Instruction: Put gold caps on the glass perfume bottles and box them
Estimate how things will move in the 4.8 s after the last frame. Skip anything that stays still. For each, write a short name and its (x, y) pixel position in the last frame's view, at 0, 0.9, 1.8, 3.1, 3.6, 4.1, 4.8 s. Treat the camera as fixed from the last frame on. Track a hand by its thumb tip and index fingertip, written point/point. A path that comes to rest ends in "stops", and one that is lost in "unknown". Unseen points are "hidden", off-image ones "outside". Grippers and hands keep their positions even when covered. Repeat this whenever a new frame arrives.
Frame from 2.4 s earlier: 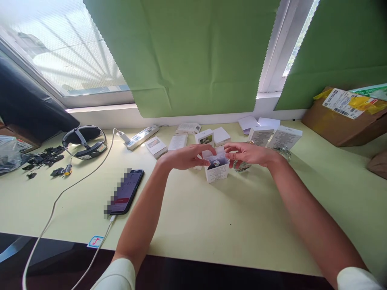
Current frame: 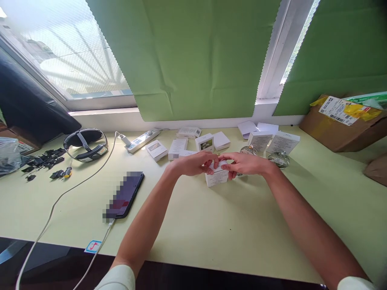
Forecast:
left hand: (213, 172)/(215, 171) (218, 168)/(216, 166) (220, 167)/(221, 154) (218, 174)/(225, 164) (218, 184)/(224, 170) (201, 142)/(203, 135) (203, 149)/(203, 139)
right hand: (219, 167)/(213, 163) (306, 122)/(305, 121) (307, 124)/(304, 118) (288, 162)/(283, 155) (277, 161)/(272, 155) (283, 160)/(272, 152) (275, 158)/(258, 140)

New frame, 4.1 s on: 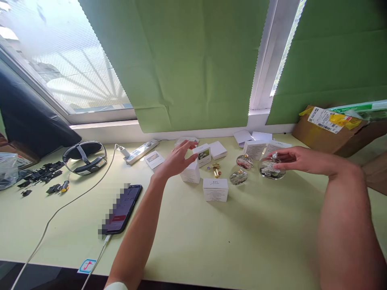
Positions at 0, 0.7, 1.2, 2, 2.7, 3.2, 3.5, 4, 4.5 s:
clear glass perfume bottle with silver neck: (272, 168) (263, 175) (263, 182) (269, 179) (268, 177) (270, 175) (271, 175) (288, 170) (299, 166)
small white box with green picture: (203, 154) (203, 154) (203, 154) (198, 153) (189, 148) (184, 153) stops
pink glass perfume bottle: (244, 162) (244, 162) (244, 162) (244, 162) (244, 162) (244, 162) (244, 162) (245, 160) (232, 162)
gold bottle cap: (216, 172) (216, 172) (216, 172) (216, 172) (216, 172) (216, 172) (219, 171) (209, 173) (203, 174)
left hand: (197, 154)/(199, 146) (200, 160)/(200, 150) (202, 160)/(202, 152) (196, 153)/(195, 158) (195, 147)/(195, 145) (212, 160)/(216, 154) (216, 172)/(223, 167) (238, 165)/(244, 150) (227, 165)/(229, 160)
right hand: (276, 169)/(266, 161) (267, 168)/(251, 150) (266, 178)/(247, 159) (269, 175)/(252, 160) (269, 172)/(254, 157) (269, 171)/(255, 154) (271, 170)/(257, 154) (287, 164)/(277, 149) (298, 161)/(288, 147)

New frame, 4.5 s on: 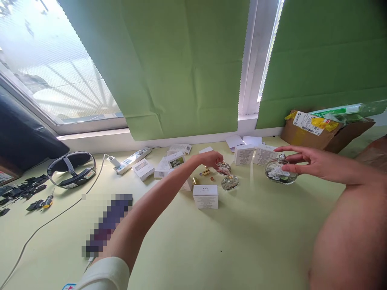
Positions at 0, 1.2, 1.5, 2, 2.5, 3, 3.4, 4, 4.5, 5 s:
clear glass perfume bottle with silver neck: (281, 171) (276, 173) (275, 174) (270, 174) stops
small white box with green picture: (176, 161) (176, 161) (176, 161) (176, 161) (176, 161) (176, 161) (178, 159) (167, 143) (164, 151) (164, 151)
pink glass perfume bottle: (223, 168) (214, 168) stops
plain white flat box: (206, 151) (210, 152) (220, 133) (225, 154) stops
thin white printed carton: (180, 149) (180, 149) (180, 149) (180, 149) (185, 148) (180, 133) (192, 152) stops
left hand: (219, 171)/(221, 166) (211, 161)/(209, 147) (219, 139)/(213, 129) unknown
right hand: (283, 165)/(275, 151) (278, 165)/(270, 153) (275, 166)/(268, 154) (273, 167)/(265, 154) stops

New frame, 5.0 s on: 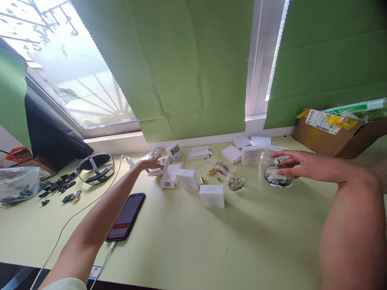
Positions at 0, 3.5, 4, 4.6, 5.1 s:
clear glass perfume bottle with silver neck: (279, 176) (274, 181) (274, 181) (274, 181) (271, 179)

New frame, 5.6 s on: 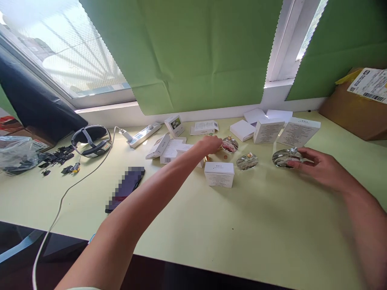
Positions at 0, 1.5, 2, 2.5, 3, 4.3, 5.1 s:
white perfume box with printed text: (219, 174) (219, 174) (219, 174) (219, 174) (223, 174) (189, 135) (187, 137)
clear glass perfume bottle with silver neck: (287, 158) hidden (236, 190) stops
spray pump with clear tube: hidden (253, 162) (260, 179) (258, 180) (266, 171) (253, 173) (246, 182)
left hand: (213, 151)/(217, 149) (253, 164)/(270, 168) (261, 182)/(281, 177) (259, 187)/(279, 177) (216, 176)/(218, 167) (189, 139)/(186, 130) (238, 167)/(237, 167)

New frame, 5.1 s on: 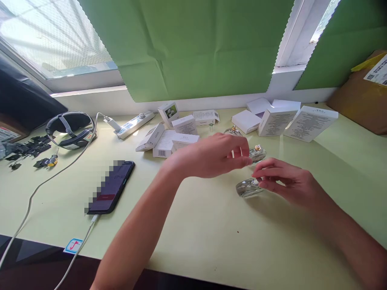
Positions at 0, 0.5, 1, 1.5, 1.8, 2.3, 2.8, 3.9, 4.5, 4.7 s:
clear glass perfume bottle with silver neck: (250, 188) (251, 186) (249, 185) (247, 183) (248, 183) (248, 182) (248, 180) (249, 180) (247, 179) (247, 178)
spray pump with clear tube: (257, 179) hidden hidden hidden hidden hidden (247, 173) hidden hidden hidden
left hand: (252, 160)/(248, 161) (269, 171)/(256, 178) (271, 178)/(263, 178) (267, 174)/(260, 175) (264, 173)/(261, 175) (262, 173)/(260, 174) (239, 140)/(232, 139) (245, 163)/(242, 160) (263, 172)/(253, 173) (268, 163)/(250, 172)
right hand: (260, 184)/(253, 181) (260, 193)/(251, 175) (254, 193)/(251, 188) (250, 189)/(247, 184) (250, 189)/(248, 184) (249, 188)/(246, 182) (249, 187)/(242, 174) (248, 185)/(241, 173) (250, 187)/(243, 170) (251, 187)/(243, 171)

